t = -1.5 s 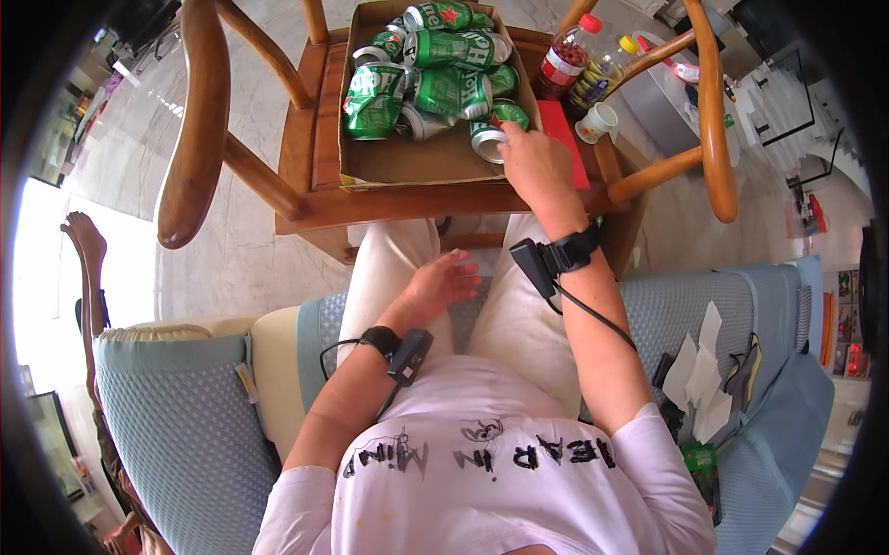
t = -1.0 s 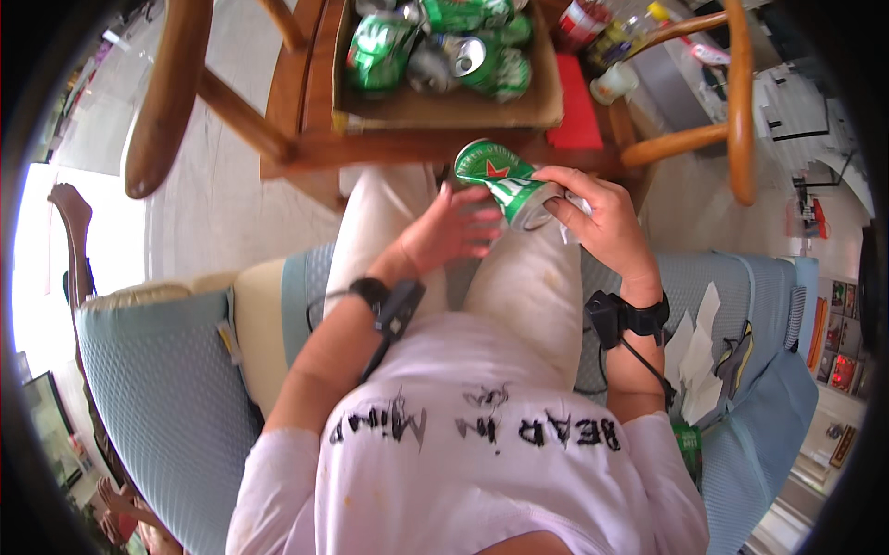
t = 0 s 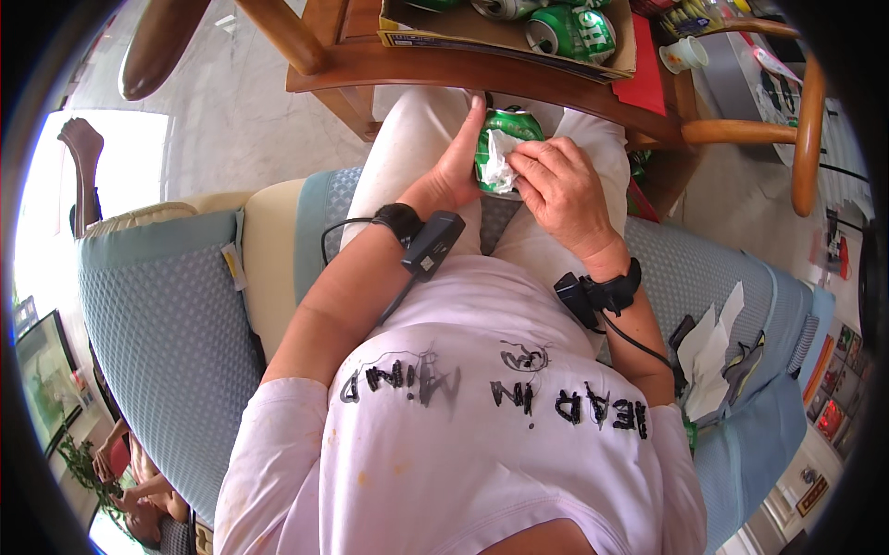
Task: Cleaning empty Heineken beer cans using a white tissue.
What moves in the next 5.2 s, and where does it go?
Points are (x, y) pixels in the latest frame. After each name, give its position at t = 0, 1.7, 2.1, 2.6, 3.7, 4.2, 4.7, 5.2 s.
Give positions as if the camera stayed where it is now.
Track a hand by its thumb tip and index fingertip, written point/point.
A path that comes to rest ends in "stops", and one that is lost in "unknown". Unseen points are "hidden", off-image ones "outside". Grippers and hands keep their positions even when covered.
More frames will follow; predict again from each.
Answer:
dented green Heineken can: (507, 153) (524, 178) (526, 180) (514, 167) (513, 149) (513, 163) (523, 184) (502, 144)
crumpled white tissue: (500, 161) (556, 155) (552, 156) (556, 147) (576, 158) (541, 159) (565, 155) (527, 170)
left hand: (471, 93)/(532, 122) (531, 193)/(546, 153) (525, 198)/(545, 155) (526, 160)/(533, 138) (492, 96)/(533, 118) (502, 115)/(521, 128) (540, 193)/(545, 149) (493, 117)/(526, 124)
right hand: (519, 179)/(512, 152) (568, 159)/(554, 144) (564, 161)/(555, 146) (567, 157)/(560, 136) (573, 166)/(574, 149) (543, 170)/(542, 150) (565, 158)/(565, 139) (534, 177)/(525, 155)

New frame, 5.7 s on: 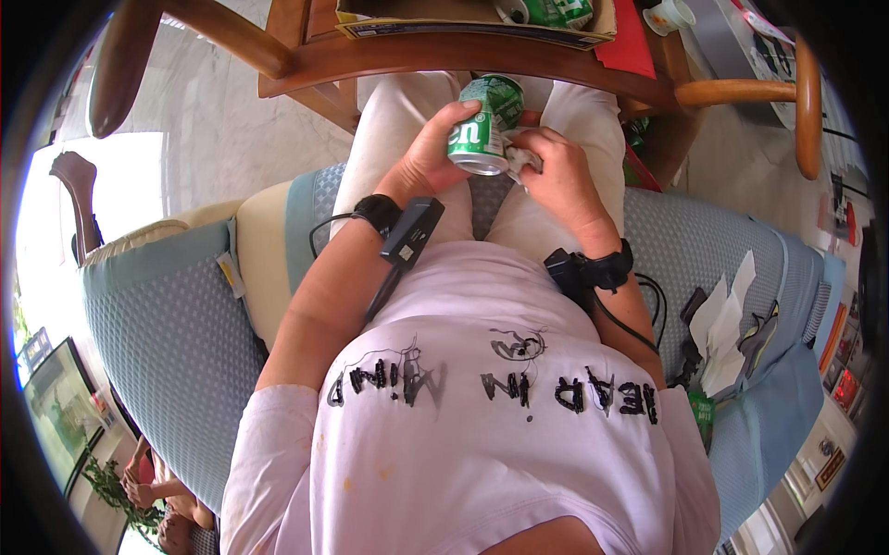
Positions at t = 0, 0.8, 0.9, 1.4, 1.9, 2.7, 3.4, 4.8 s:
dented green Heineken can: (485, 123) (479, 125) (482, 125) (484, 124) (477, 121) (476, 116) (481, 123) (486, 153)
crumpled white tissue: (521, 157) (461, 160) (483, 150) (481, 168) (509, 147) (521, 147) (520, 134) (529, 162)
left hand: (476, 95)/(513, 101) (472, 91)/(499, 119) (471, 89)/(500, 112) (471, 88)/(499, 114) (460, 81)/(499, 101) (450, 78)/(493, 84) (474, 102)/(495, 101) (481, 109)/(502, 128)
right hand: (524, 154)/(513, 135) (486, 168)/(472, 160) (499, 163)/(486, 154) (496, 168)/(485, 155) (522, 154)/(510, 135) (525, 152)/(522, 136) (528, 137)/(529, 122) (512, 159)/(528, 98)

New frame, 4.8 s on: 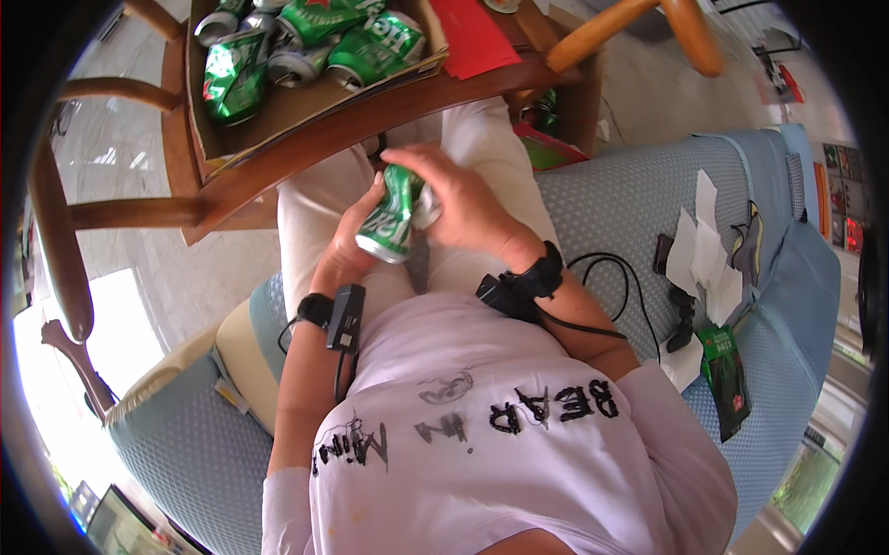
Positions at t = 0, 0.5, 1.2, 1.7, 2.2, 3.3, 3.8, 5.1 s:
dented green Heineken can: (392, 212) (544, 143) hidden hidden hidden hidden hidden hidden
crumpled white tissue: (426, 207) (566, 172) (532, 70) (372, 0) (379, 16) (354, 28) (482, 199) (464, 233)
green Heineken can: (331, 15) (331, 15) (331, 15) (331, 15) (342, 2) (320, 4) (431, 183) (439, 218)
left hand: (375, 170)/(403, 178) (389, 171)/(417, 174) (390, 172)/(408, 171) (398, 175)/(414, 176) (398, 176)/(414, 175) (397, 177)/(411, 175) (374, 175)/(408, 150) (445, 248)/(446, 181)
right hand: (414, 209)/(397, 150) (554, 150)/(555, 103) (512, 54)/(508, 42) outside (375, 20)/outside (347, 15)/outside (438, 206)/(410, 127) (485, 229)/(455, 214)

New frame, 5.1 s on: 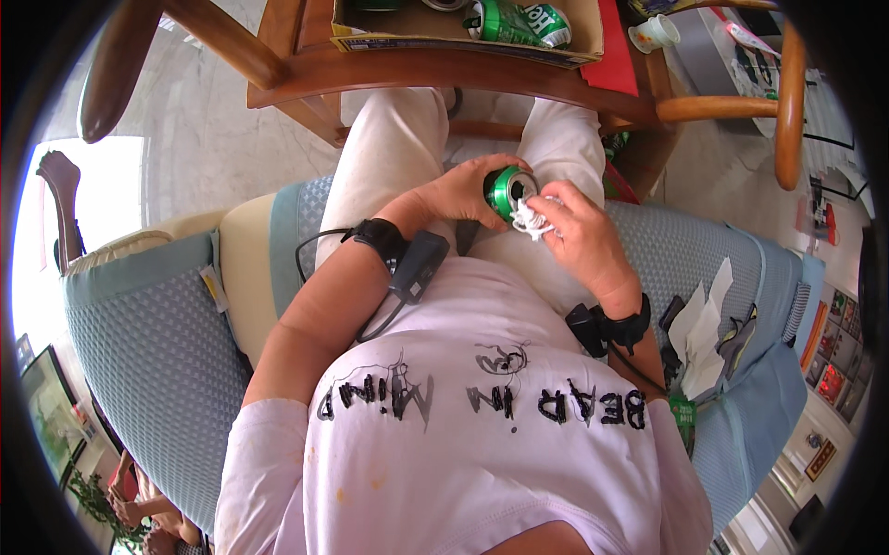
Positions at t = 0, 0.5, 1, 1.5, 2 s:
crumpled white tissue: (532, 218) (533, 201) (552, 205) (554, 180) (534, 176)
green Heineken can: (508, 194) (505, 188) (494, 172) (489, 170) (484, 169)
left hand: (502, 224)/(529, 165) (501, 222)/(521, 161) (515, 193)/(509, 137) unknown
right hand: (551, 222)/(533, 197) (540, 205)/(535, 181) (550, 214)/(552, 192) (542, 174)/(548, 162) (524, 175)/(530, 162)

